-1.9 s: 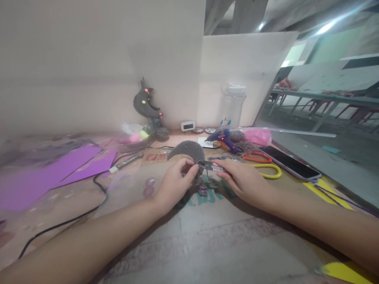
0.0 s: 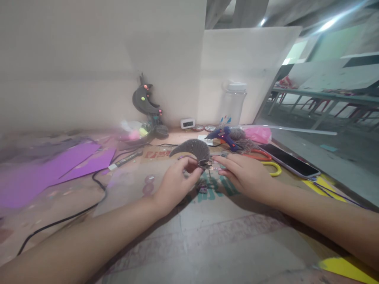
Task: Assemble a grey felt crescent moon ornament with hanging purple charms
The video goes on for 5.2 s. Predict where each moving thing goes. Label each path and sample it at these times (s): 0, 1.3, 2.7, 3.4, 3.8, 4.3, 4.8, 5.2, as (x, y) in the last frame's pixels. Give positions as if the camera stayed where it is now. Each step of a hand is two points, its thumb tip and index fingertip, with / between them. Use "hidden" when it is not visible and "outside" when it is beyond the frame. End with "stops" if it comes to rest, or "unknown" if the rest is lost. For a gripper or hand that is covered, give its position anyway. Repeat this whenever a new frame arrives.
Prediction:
small thread snips: (217, 166) (218, 166) (220, 171) (223, 162) (226, 152) (217, 167) (218, 169) (222, 178)
right hand: (222, 169)/(214, 160) (222, 172)/(214, 161) (226, 172)/(222, 175) (208, 166)/(209, 169) (222, 159)/(216, 153) (219, 168)/(213, 163) (218, 171)/(215, 164) (217, 180)/(216, 184)

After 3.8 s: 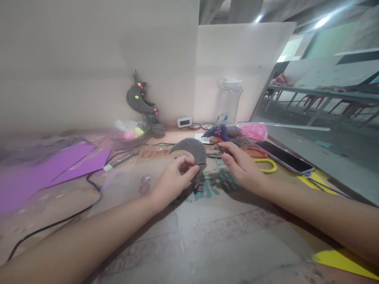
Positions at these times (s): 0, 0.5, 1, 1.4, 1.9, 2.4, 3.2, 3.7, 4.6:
small thread snips: (222, 150) (214, 165) (215, 167) (218, 177) (221, 180) (224, 180) (228, 168) (222, 165) (219, 154)
right hand: (218, 157)/(213, 151) (215, 166)/(209, 161) (214, 169)/(211, 163) (213, 178)/(212, 182) (207, 184)/(219, 184) (209, 186)/(220, 187) (212, 168)/(208, 162) (208, 171)/(207, 169) (201, 159)/(200, 144)

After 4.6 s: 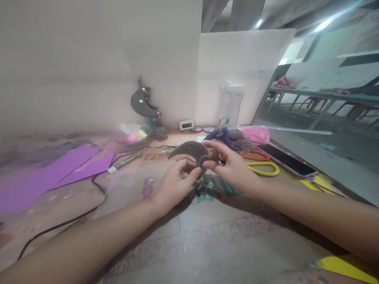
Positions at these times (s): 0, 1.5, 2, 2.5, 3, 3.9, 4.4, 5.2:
grey felt crescent moon with purple charm: (197, 150) (203, 136) (203, 139) (202, 139) (202, 139) (215, 121) (201, 144) (202, 150)
small thread snips: (221, 158) (221, 147) (220, 150) (220, 151) (220, 150) (234, 141) (218, 155) (218, 159)
left hand: (200, 168)/(198, 171) (195, 162)/(204, 162) (199, 167)/(206, 172) (196, 165)/(202, 170) (196, 163)/(199, 162) (184, 156)/(185, 159) (199, 167)/(201, 165) (200, 171)/(200, 175)
right hand: (203, 162)/(202, 147) (203, 151)/(206, 154) (201, 154)/(204, 156) (202, 155)/(203, 157) (202, 152)/(207, 156) (210, 141)/(214, 143) (199, 158)/(200, 158) (199, 160)/(201, 161)

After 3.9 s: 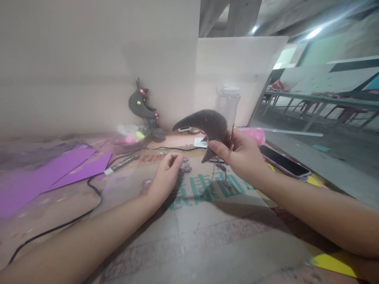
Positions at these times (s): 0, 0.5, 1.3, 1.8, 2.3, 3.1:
grey felt crescent moon with purple charm: (212, 122) (199, 145) (200, 151) (198, 153) (197, 145) (194, 152)
small thread snips: (231, 142) (215, 156) (215, 159) (213, 161) (220, 153) (218, 159)
left hand: (182, 157)/(183, 160) (197, 168)/(198, 166) (198, 172)/(198, 175) (197, 171)/(199, 175) (194, 165)/(196, 171) (195, 168)/(194, 175)
right hand: (207, 142)/(211, 144) (197, 158)/(198, 159) (197, 161)/(199, 162) (197, 163)/(200, 165) (201, 156)/(203, 159) (203, 157)/(208, 169)

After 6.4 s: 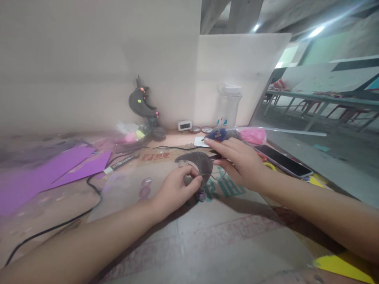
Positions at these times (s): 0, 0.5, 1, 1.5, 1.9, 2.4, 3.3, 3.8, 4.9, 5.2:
grey felt crescent moon with purple charm: (201, 161) (201, 162) (202, 163) (203, 163) (202, 163) (203, 162) (202, 165) (207, 168) (202, 161) (201, 165)
small thread snips: (220, 158) (216, 161) (214, 160) (223, 149) (218, 156) (215, 156) (221, 163) (227, 156) (217, 173) (217, 176)
left hand: (200, 176)/(197, 183) (200, 178)/(198, 184) (201, 180)/(198, 185) (200, 178)/(198, 185) (200, 178)/(198, 185) (200, 179)/(198, 185) (202, 183)/(201, 188) (202, 184)/(201, 188) (202, 176)/(201, 182) (195, 162)/(195, 175)
right hand: (215, 160)/(203, 141) (212, 163)/(206, 157) (213, 161)/(206, 156) (220, 152)/(214, 147) (216, 158)/(210, 154) (216, 157)/(210, 154) (207, 169)/(207, 160) (215, 156)/(216, 161) (204, 174)/(202, 175) (202, 177)/(202, 179)

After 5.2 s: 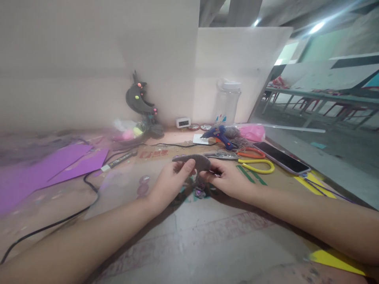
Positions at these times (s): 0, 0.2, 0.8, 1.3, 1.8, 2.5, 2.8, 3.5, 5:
grey felt crescent moon with purple charm: (200, 162) (199, 159) (202, 156) (199, 146) (203, 147) (191, 122) (193, 125) (200, 129) (188, 132)
small thread snips: (216, 173) (215, 172) (217, 169) (219, 162) (228, 153) (222, 140) (220, 134) (218, 141) (208, 151)
left hand: (194, 159)/(194, 173) (196, 161)/(195, 173) (196, 165)/(197, 168) (198, 167)/(197, 172) (202, 171)/(199, 177) (191, 147)/(188, 157) (192, 151)/(189, 159) (195, 153)/(201, 157) (188, 151)/(185, 156)
right hand: (201, 174)/(201, 176) (200, 175)/(197, 174) (203, 170)/(199, 168) (205, 163)/(204, 164) (218, 151)/(213, 151) (204, 140)/(215, 146) (201, 144)/(201, 112) (197, 146)/(196, 145) (205, 152)/(202, 149)

